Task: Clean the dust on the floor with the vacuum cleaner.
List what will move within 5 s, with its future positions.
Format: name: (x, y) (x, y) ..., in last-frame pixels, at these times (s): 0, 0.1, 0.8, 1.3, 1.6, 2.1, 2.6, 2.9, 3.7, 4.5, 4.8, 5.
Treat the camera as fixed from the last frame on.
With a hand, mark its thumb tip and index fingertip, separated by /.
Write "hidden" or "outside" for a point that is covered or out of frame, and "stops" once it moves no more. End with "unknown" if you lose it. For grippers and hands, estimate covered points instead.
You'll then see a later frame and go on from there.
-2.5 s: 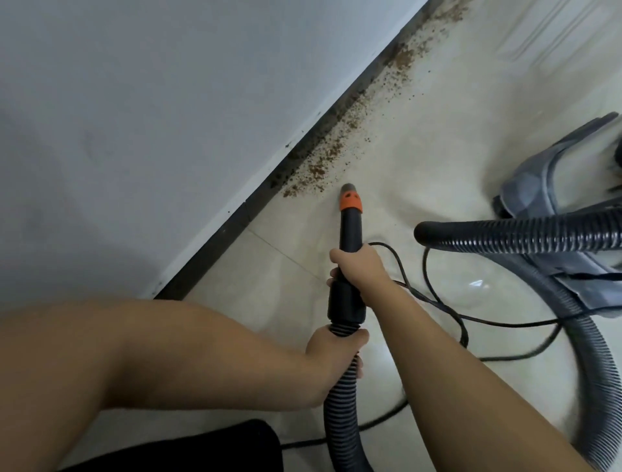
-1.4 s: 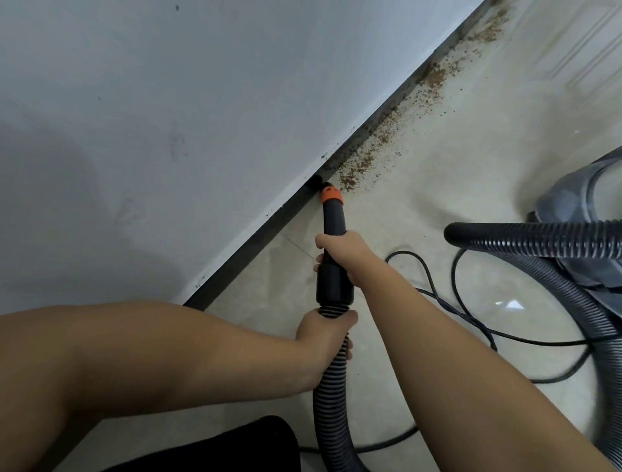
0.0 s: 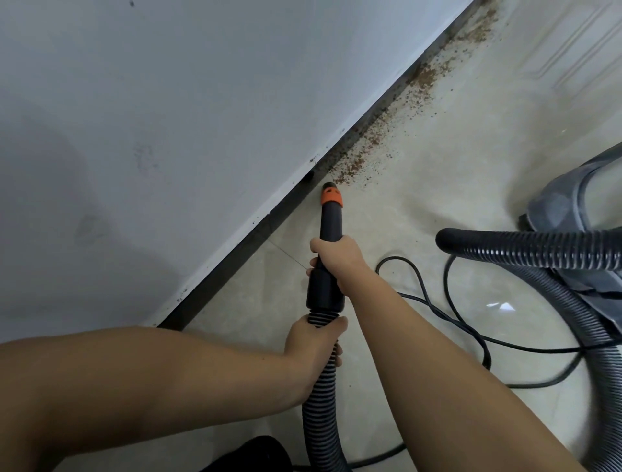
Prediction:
black vacuum hose with orange-collared nozzle: (327, 282) (337, 287) (328, 276) (328, 262) (338, 273) (336, 266) (347, 263) (348, 268) (362, 271) (371, 257) (345, 236) (362, 253)
left hand: (343, 318)/(337, 328) (350, 325)/(345, 333) (344, 310)/(338, 320) (343, 294)/(338, 302) (355, 307)/(348, 316) (356, 302)/(351, 309) (364, 295)/(358, 302) (365, 303)/(359, 310) (376, 306)/(370, 310) (384, 288)/(378, 295) (362, 266)/(357, 273) (382, 286)/(377, 293)
right hand: (312, 248)/(321, 245) (326, 251)/(333, 249) (316, 239)/(325, 239) (316, 229)/(324, 227) (326, 239)/(334, 237) (321, 236)/(328, 233) (336, 230)/(342, 229) (336, 235)/(343, 234) (354, 237)/(361, 235) (361, 224)/(368, 222) (332, 207)/(339, 205) (346, 224)/(352, 221)

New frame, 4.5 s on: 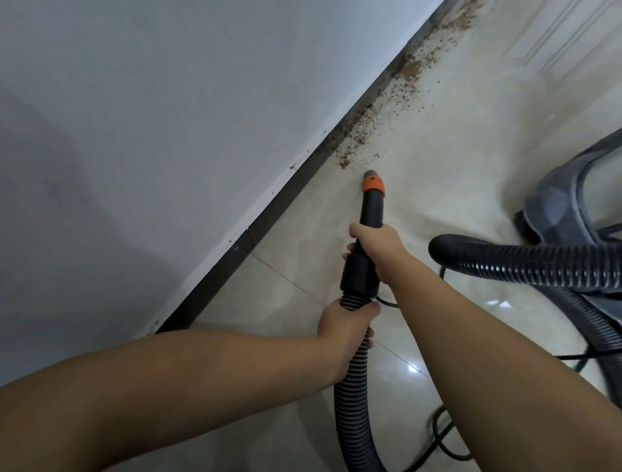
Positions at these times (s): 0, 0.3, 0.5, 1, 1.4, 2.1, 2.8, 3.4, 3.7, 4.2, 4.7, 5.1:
black vacuum hose with orange-collared nozzle: (361, 270) (332, 248) (351, 267) (338, 292) (349, 251) (360, 249) (382, 242) (391, 248) (369, 234) (366, 249) (344, 297) (331, 279)
left hand: (376, 304)/(371, 311) (352, 281)/(346, 288) (374, 302)/(368, 310) (363, 333)/(358, 341) (369, 284)/(363, 292) (379, 282)/(373, 288) (403, 273)/(395, 280) (410, 278)/(402, 285) (390, 264)/(383, 272) (390, 284)/(383, 291) (373, 341)/(367, 349) (353, 323)/(344, 330)
right hand: (349, 234)/(356, 231) (317, 217)/(325, 214) (332, 234)/(339, 231) (314, 258)/(323, 255) (335, 219)/(343, 219) (345, 217)/(352, 216) (367, 212)/(374, 211) (376, 215)/(382, 214) (354, 204)/(361, 202) (343, 219)/(349, 218) (315, 264)/(322, 260) (311, 244)/(317, 242)

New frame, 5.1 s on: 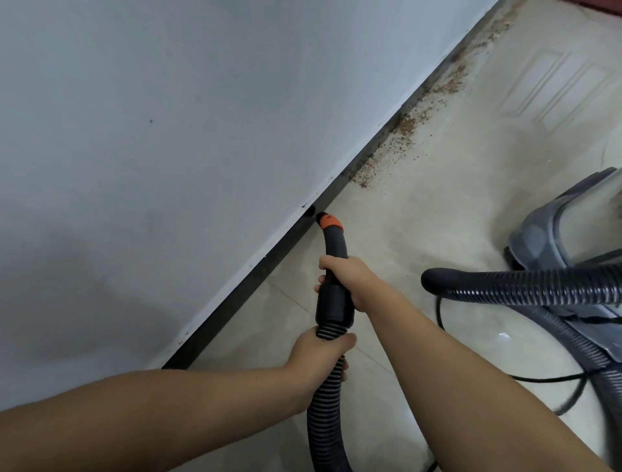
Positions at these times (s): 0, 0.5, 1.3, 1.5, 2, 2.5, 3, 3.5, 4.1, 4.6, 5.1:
black vacuum hose with orange-collared nozzle: (334, 299) (534, 48) hidden hidden hidden outside outside outside outside outside (538, 95)
left hand: (353, 336)/(346, 343) (578, 146)/(561, 157) unknown
right hand: (318, 269)/(323, 268) outside unknown

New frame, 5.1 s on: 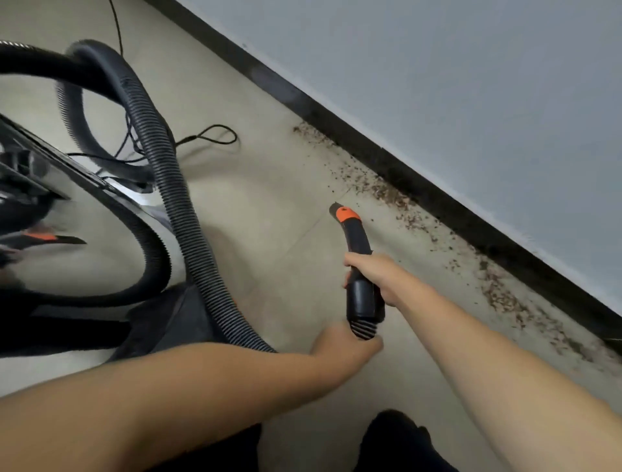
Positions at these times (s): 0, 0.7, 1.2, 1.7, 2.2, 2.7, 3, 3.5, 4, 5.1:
black vacuum hose with orange-collared nozzle: (363, 295) (351, 266) (329, 233) (317, 211) (359, 257) (370, 244) (348, 227) (314, 195) (352, 224) (316, 187)
left hand: (379, 342)/(368, 343) (373, 305)/(366, 306) (352, 256)/(346, 264) (340, 230)/(336, 240) (377, 294)/(369, 293) (386, 281)/(378, 279) (363, 258)/(357, 256) (335, 219)/(331, 222) (366, 258)/(358, 256) (329, 218)/(324, 219)
right hand: (343, 267)/(347, 266) (328, 248)/(332, 244) (307, 214)/(313, 211) (295, 194)/(301, 192) (339, 236)/(343, 234) (350, 225)/(354, 224) (329, 209)/(333, 208) (294, 179)/(299, 177) (332, 206)/(335, 205) (299, 172)/(302, 172)

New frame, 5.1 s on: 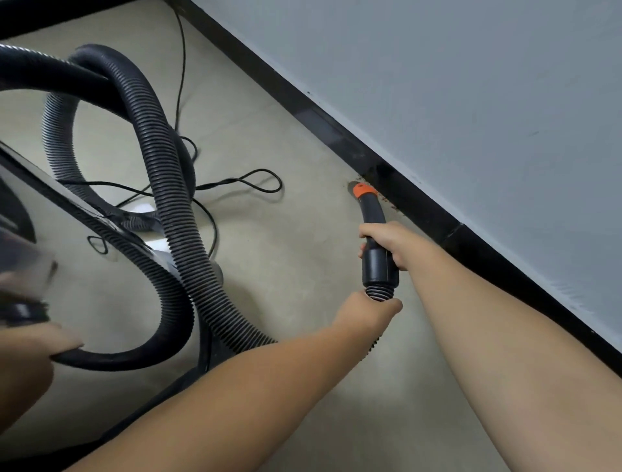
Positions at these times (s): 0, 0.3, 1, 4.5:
black vacuum hose with orange-collared nozzle: (379, 263) (374, 252) (466, 325) outside
left hand: (395, 308)/(387, 307) (400, 286)/(393, 291) (493, 383)/(480, 376) outside
right hand: (358, 239)/(361, 239) (351, 230)/(355, 227) (439, 295)/(441, 294) outside

